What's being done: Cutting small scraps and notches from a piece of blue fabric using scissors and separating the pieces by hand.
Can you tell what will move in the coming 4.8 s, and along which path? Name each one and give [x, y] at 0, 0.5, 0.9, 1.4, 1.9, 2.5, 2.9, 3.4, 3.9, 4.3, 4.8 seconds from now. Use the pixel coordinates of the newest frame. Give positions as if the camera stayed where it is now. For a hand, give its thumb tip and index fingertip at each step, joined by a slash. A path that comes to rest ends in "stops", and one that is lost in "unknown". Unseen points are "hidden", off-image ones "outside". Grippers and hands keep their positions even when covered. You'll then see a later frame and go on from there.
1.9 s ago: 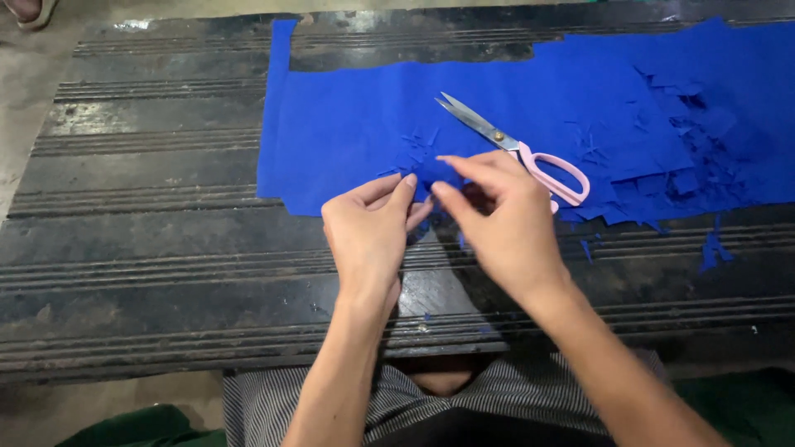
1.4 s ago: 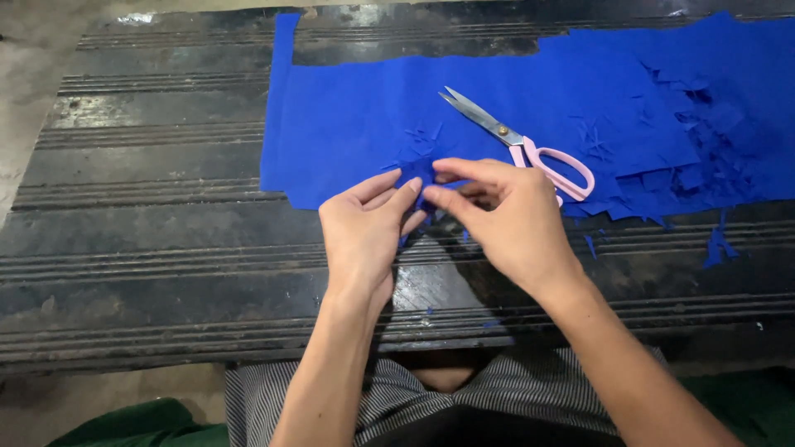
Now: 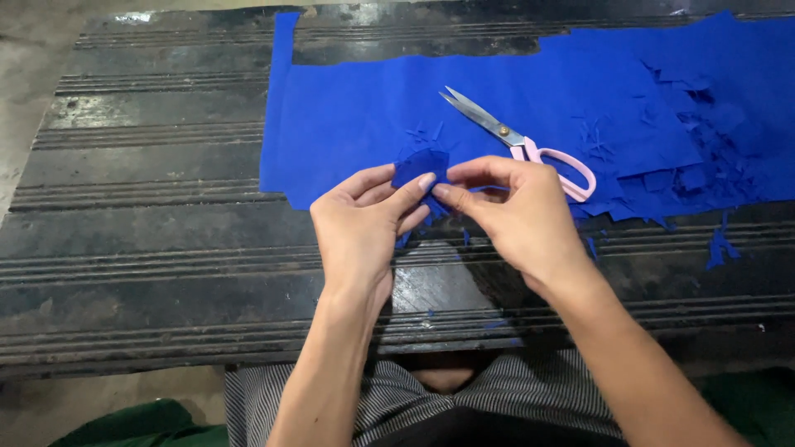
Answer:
small blue fabric pieces: [421, 171] [434, 169] [441, 175] [446, 180] [444, 169] [432, 184] [432, 190] [427, 198] [418, 194] [405, 191] [404, 192]
left hand: [433, 179]/[402, 165] [413, 162]/[403, 157] [423, 172]/[410, 164] [435, 182]/[422, 175] [437, 168]/[426, 161] [432, 185]/[418, 179] [430, 200]/[412, 178] [417, 213]/[415, 155] [410, 195]/[398, 184] [399, 196]/[390, 186] [398, 195]/[388, 186]
right hand: [436, 190]/[442, 178] [461, 174]/[468, 162] [469, 167]/[465, 157] [463, 169]/[457, 159] [454, 166]/[463, 177] [451, 176]/[447, 153] [456, 185]/[453, 163] [436, 205]/[439, 172] [440, 161]/[434, 148] [409, 156]/[401, 152] [405, 153]/[401, 145]

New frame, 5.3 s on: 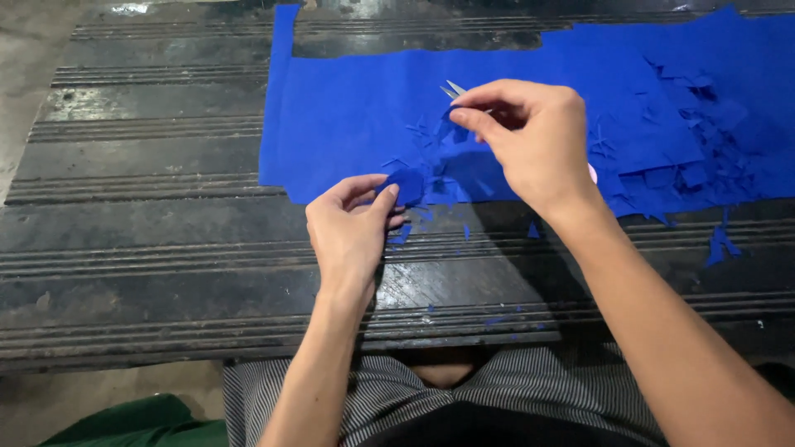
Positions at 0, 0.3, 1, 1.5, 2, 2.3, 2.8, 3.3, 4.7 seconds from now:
small blue fabric pieces: [404, 186] [411, 170] [434, 154] [442, 165] [428, 183] [427, 180] [443, 179] [423, 173] hidden
left hand: [395, 185]/[392, 180] [401, 170]/[396, 162] [427, 160]/[423, 144] [438, 181]/[432, 142] [425, 192]/[430, 165] [425, 199]/[418, 157] [426, 194]/[432, 172] [444, 174]/[436, 178] [438, 191]/[408, 149]
right hand: [452, 114]/[454, 108] [457, 144]/[459, 128] [443, 152]/[457, 149] [443, 157]/[439, 142] [435, 192]/[431, 161] [438, 192]/[431, 166] [459, 187]/[449, 170] [558, 139]/[566, 112] [519, 185]/[535, 160]

